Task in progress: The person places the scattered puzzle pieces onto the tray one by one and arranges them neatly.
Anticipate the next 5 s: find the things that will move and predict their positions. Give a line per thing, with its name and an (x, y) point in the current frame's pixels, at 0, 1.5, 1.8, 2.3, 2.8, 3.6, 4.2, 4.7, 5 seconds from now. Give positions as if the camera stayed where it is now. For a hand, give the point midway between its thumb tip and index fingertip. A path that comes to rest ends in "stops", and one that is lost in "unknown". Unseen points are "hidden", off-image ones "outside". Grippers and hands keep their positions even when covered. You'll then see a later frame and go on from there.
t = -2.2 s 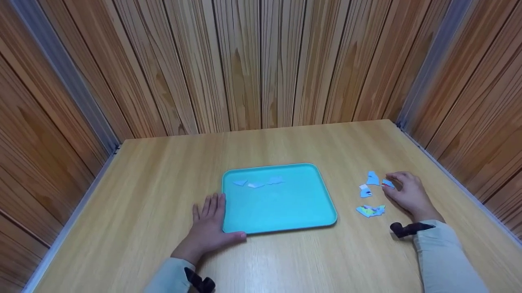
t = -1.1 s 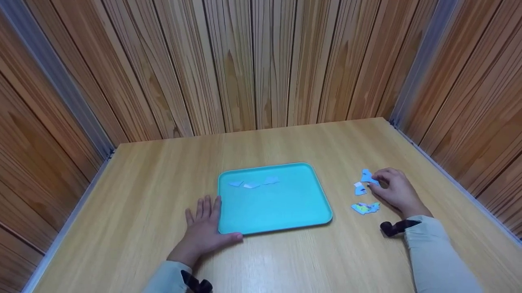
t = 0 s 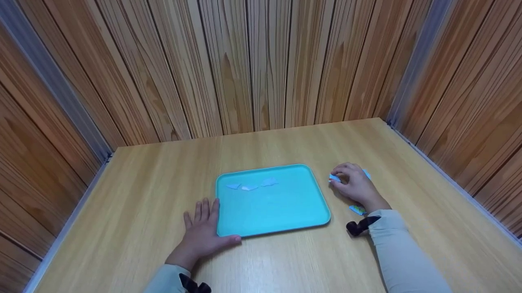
small blue puzzle piece with red mark: (334, 178) (303, 176) (296, 175) (288, 176) (286, 179) stops
right hand: (335, 179) (303, 176) (296, 175) (289, 177) (286, 180) (287, 180) (290, 176) (324, 171) (344, 173)

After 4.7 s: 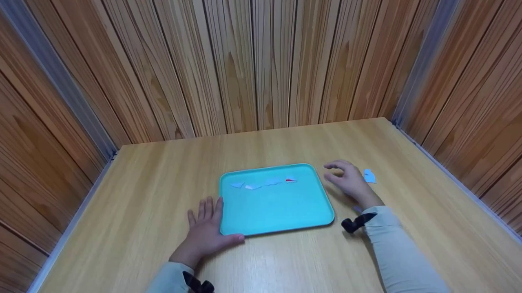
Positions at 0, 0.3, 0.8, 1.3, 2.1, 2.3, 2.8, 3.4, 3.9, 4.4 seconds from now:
blue puzzle piece with white patch: (362, 189) (362, 189) (362, 189) (362, 189) (359, 189) (359, 189) (359, 189) (357, 189) (333, 184) (313, 183)
right hand: (328, 171) (348, 173) (365, 187) (364, 190) (361, 191) (360, 189) (361, 189) (357, 190) (334, 184) (314, 184)

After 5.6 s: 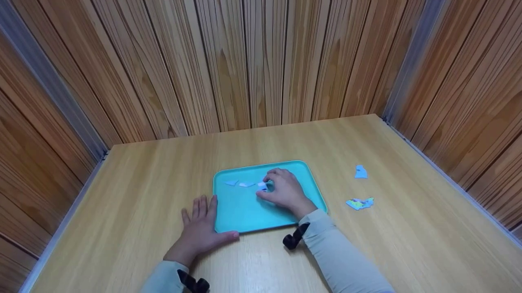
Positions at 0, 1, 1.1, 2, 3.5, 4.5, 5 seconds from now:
blue puzzle piece with white patch: (263, 187) (235, 195) (234, 196) stops
blue puzzle piece with dark dot: (360, 172) (360, 172) (360, 172) (360, 172) (360, 172) (362, 172) (347, 168)
right hand: (264, 189) (237, 196) (235, 197) (233, 197) (354, 168) (361, 174) (348, 171)

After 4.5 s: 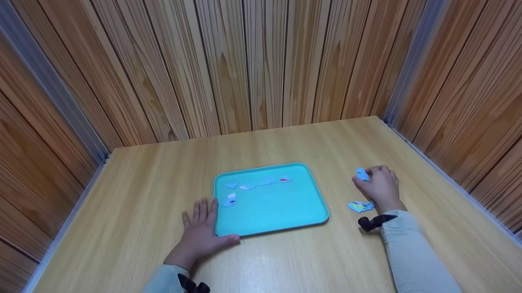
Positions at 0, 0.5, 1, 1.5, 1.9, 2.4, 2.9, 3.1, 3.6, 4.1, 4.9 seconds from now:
blue puzzle piece with dark dot: (363, 175) (348, 171) (323, 172) (304, 176) (289, 181) (272, 189) (261, 196) (259, 198) (257, 198) stops
right hand: (363, 176) (349, 173) (326, 174) (305, 177) (290, 182) (273, 192) (263, 200) stops

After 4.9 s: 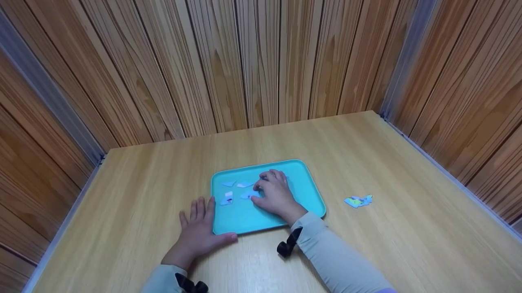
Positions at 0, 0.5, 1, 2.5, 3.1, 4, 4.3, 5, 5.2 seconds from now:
large blue and yellow puzzle piece: (358, 201) (358, 201) hidden (356, 199) (342, 189) (307, 183) (299, 184) (284, 188) (281, 190)
right hand: (257, 195) (261, 189) (314, 176) (356, 201) (342, 190) (305, 185) (298, 186) (284, 190) (281, 192)

